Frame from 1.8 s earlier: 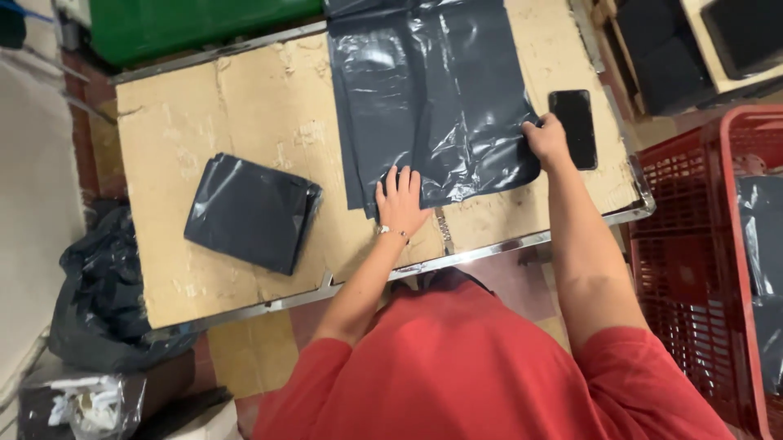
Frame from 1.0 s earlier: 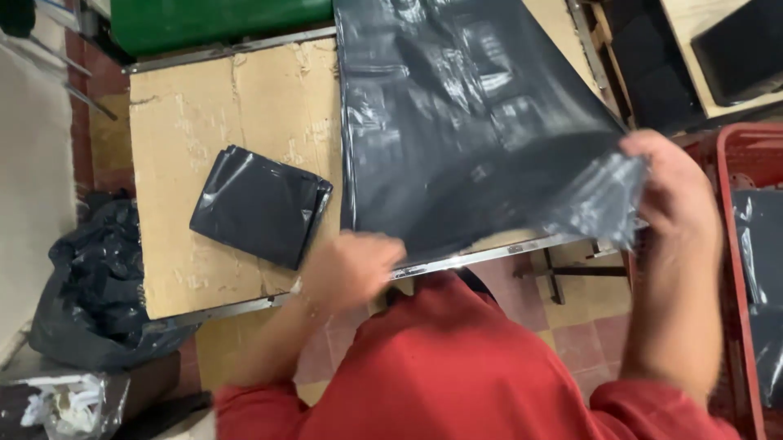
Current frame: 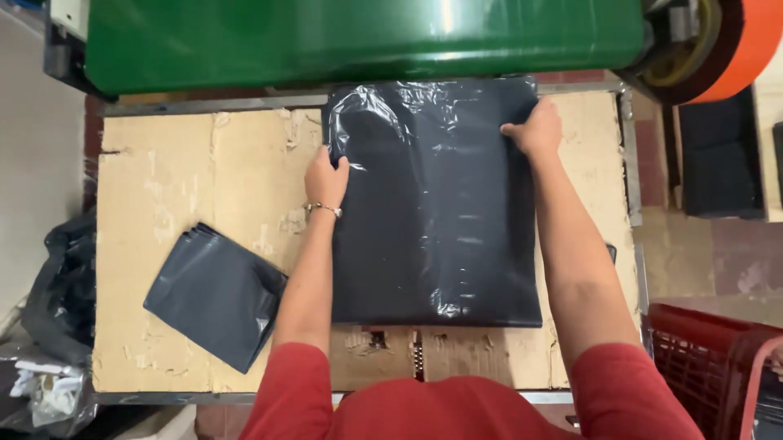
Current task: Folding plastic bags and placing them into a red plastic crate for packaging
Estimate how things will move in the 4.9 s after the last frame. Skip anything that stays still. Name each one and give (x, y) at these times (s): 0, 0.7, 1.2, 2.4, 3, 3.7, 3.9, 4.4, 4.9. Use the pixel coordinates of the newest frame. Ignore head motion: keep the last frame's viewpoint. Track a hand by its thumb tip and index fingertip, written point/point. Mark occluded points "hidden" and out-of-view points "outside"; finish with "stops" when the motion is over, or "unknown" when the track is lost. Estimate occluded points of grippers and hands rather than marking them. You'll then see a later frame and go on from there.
folded black plastic bag: (217, 295) (217, 295) (217, 295) (217, 295) (217, 295) (226, 291) (229, 290) (241, 388) outside
black plastic bag: (433, 203) (430, 205) (436, 207) (470, 296) (492, 301) (231, 284) (234, 284) (247, 384) outside
left hand: (346, 159)/(334, 156) (463, 237)/(463, 211) (411, 177)/(429, 176) (447, 302)/(441, 312) (464, 264)/(454, 248) (187, 264)/(170, 267) (196, 263)/(177, 255) (209, 367)/(214, 357) (370, 365)/(366, 361)
right hand: (503, 133)/(536, 111) (512, 123)/(529, 98) (509, 129)/(521, 118) (441, 367)/(436, 346) (503, 334)/(496, 326) (271, 298)/(278, 289) (275, 298)/(287, 281) (294, 374)/(301, 329) outside

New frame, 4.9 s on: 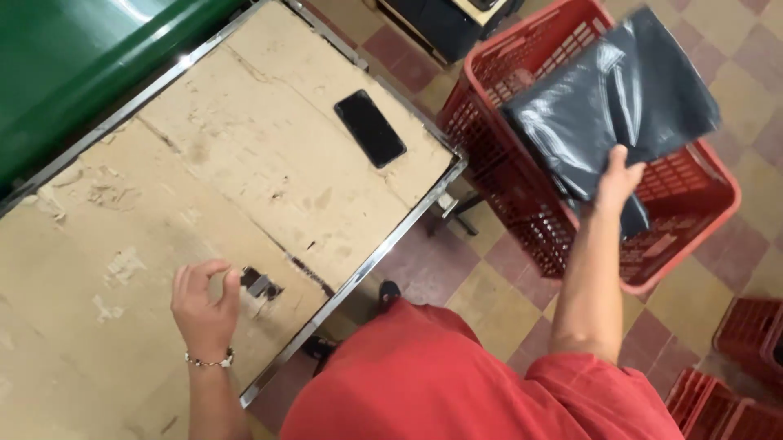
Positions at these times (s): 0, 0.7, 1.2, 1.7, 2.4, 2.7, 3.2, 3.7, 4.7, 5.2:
black plastic bag: hidden hidden outside outside outside (24, 342) (22, 342) (24, 332) (45, 317) (107, 343)
black plastic bag: hidden hidden (21, 15) (88, 112) (128, 152) stops
left hand: (230, 270)/(224, 269) (49, 260)/(54, 262) outside outside/(12, 380) outside outside outside outside outside/(4, 311) outside
right hand: (615, 145)/(627, 138) (268, 154)/(270, 139) (113, 65)/(143, 95) (251, 246)/(255, 243) (203, 300)/(183, 304) (126, 248)/(140, 222) (185, 283)/(183, 258) (175, 271)/(166, 246) outside (199, 306)/(170, 306)

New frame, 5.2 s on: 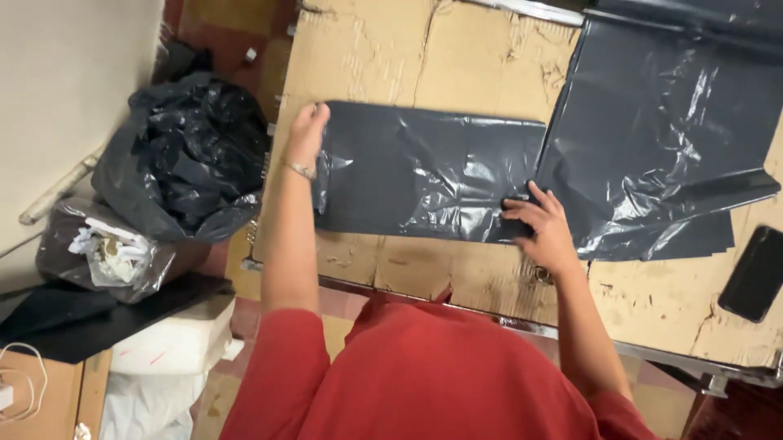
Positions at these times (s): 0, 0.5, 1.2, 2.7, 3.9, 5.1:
black plastic bag: (426, 171) (423, 176) (409, 216) (366, 203) stops
black plastic bag: (673, 128) (673, 128) (673, 128) (753, 173) (702, 195) (670, 151)
left hand: (323, 104)/(316, 98) (396, 168)/(370, 126) (365, 203)/(373, 214) (575, 267)/(582, 201) (600, 53)/(606, 56) (589, 145)/(607, 130)
right hand: (514, 238)/(502, 215) (455, 159)/(477, 117) (425, 275)/(419, 273) (772, 225)/(776, 208) outside outside

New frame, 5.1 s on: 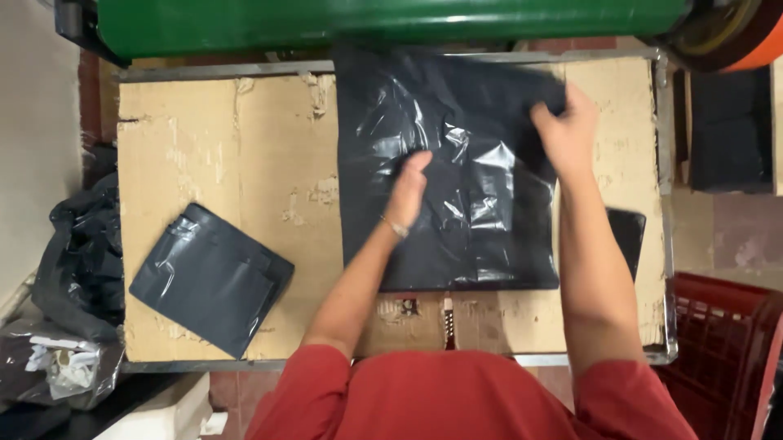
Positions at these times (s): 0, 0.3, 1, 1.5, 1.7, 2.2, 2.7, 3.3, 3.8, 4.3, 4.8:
black plastic bag: (210, 279) (210, 279) (210, 279) (210, 279) (210, 279) (210, 279) (223, 273) (191, 320) (225, 275) (221, 265) (352, 349)
black plastic bag: (450, 171) (443, 234) (450, 240) (486, 246) (493, 245) (489, 296) (363, 317) (190, 282) (199, 278) (219, 262) (356, 351)
left hand: (412, 172)/(426, 154) (334, 159)/(359, 166) (401, 320)/(392, 316) (436, 209)/(427, 217) (448, 220)/(430, 216) (418, 322)/(396, 324) (159, 259)/(143, 254) (114, 275)/(124, 267) (142, 284)/(111, 268) (194, 248)/(161, 232) (315, 374)/(312, 367)
right hand: (537, 113)/(541, 110) (533, 262)/(538, 261) (424, 315)/(416, 279) (514, 297)/(503, 294) (520, 284)/(504, 283) (484, 300)/(492, 278) (373, 308)/(383, 297) (239, 302)/(255, 282) (247, 332)/(250, 326) (204, 358)/(195, 334) (405, 344)/(409, 317)

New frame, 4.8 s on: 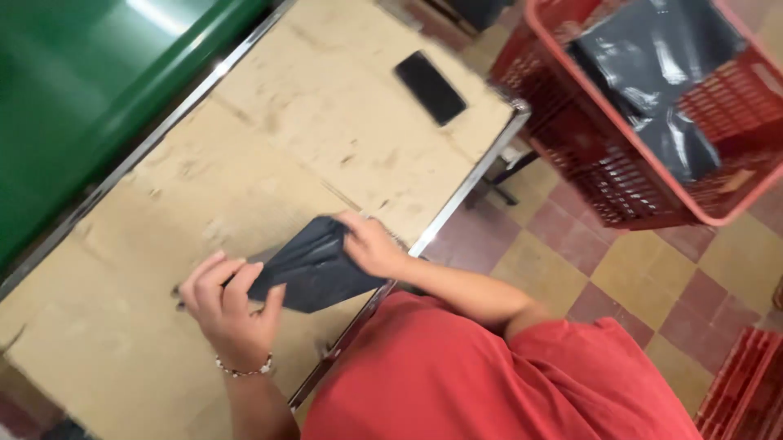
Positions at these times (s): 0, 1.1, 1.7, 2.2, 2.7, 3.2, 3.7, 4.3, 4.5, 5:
black plastic bag: (306, 266) (648, 36) (648, 36) (648, 36) (648, 36) (648, 36) hidden hidden hidden hidden
black plastic bag: (308, 264) (649, 36) (657, 30) (650, 34) (650, 34) (650, 34) (650, 34) hidden hidden hidden
black plastic bag: hidden hidden hidden hidden hidden hidden hidden (33, 208) (52, 229) (155, 347)
black plastic bag: hidden hidden hidden hidden hidden hidden hidden (144, 37) (152, 63) (221, 119)
left hand: (264, 276)/(254, 271) (390, 187)/(382, 181) (374, 207)/(365, 205) (397, 185)/(387, 176) (444, 129)/(412, 103) (440, 128)/(410, 105) (284, 153)/(268, 150) (80, 227)/(104, 218) (122, 269)/(143, 272) outside
right hand: (349, 239)/(331, 219) (678, 7)/outside (596, 1)/outside (410, 98)/(433, 52) (413, 91)/(431, 53) (439, 76)/(435, 65) (371, 115)/(371, 97) (236, 42)/(236, 61) (272, 94)/(275, 99) (242, 286)/(243, 295)

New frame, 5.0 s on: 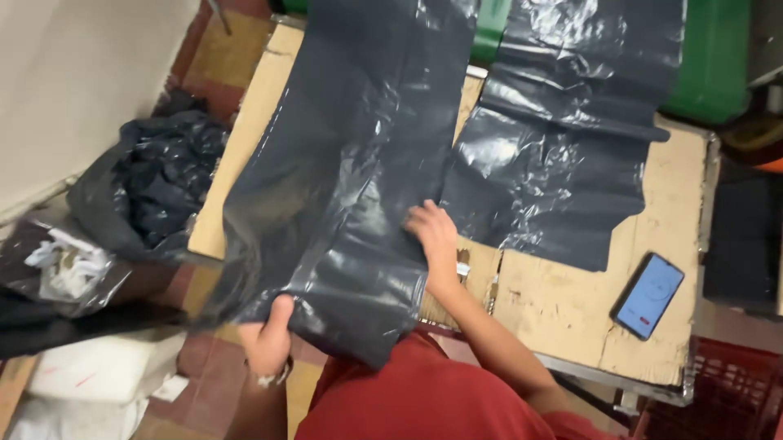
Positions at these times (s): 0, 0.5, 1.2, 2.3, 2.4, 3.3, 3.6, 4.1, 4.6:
black plastic bag: (349, 183) (307, 190) (366, 157) (355, 182) (361, 194) (360, 225) (380, 219) (326, 193) (330, 178)
left hand: (284, 293)/(272, 276) (296, 131)/(280, 132) (269, 219)/(261, 221) (274, 117)/(285, 125) (269, 122)/(268, 124) (338, 260)/(338, 260) (330, 193)/(329, 195) (287, 160)/(274, 153) (440, 164)/(432, 151)
right hand: (415, 223)/(408, 227) (432, 226)/(433, 213) (444, 252)/(450, 254) (426, 191)/(422, 190) (420, 228)/(416, 225) (337, 292)/(333, 291) (407, 260)/(396, 260) (608, 346)/(617, 335) (635, 324)/(647, 311)

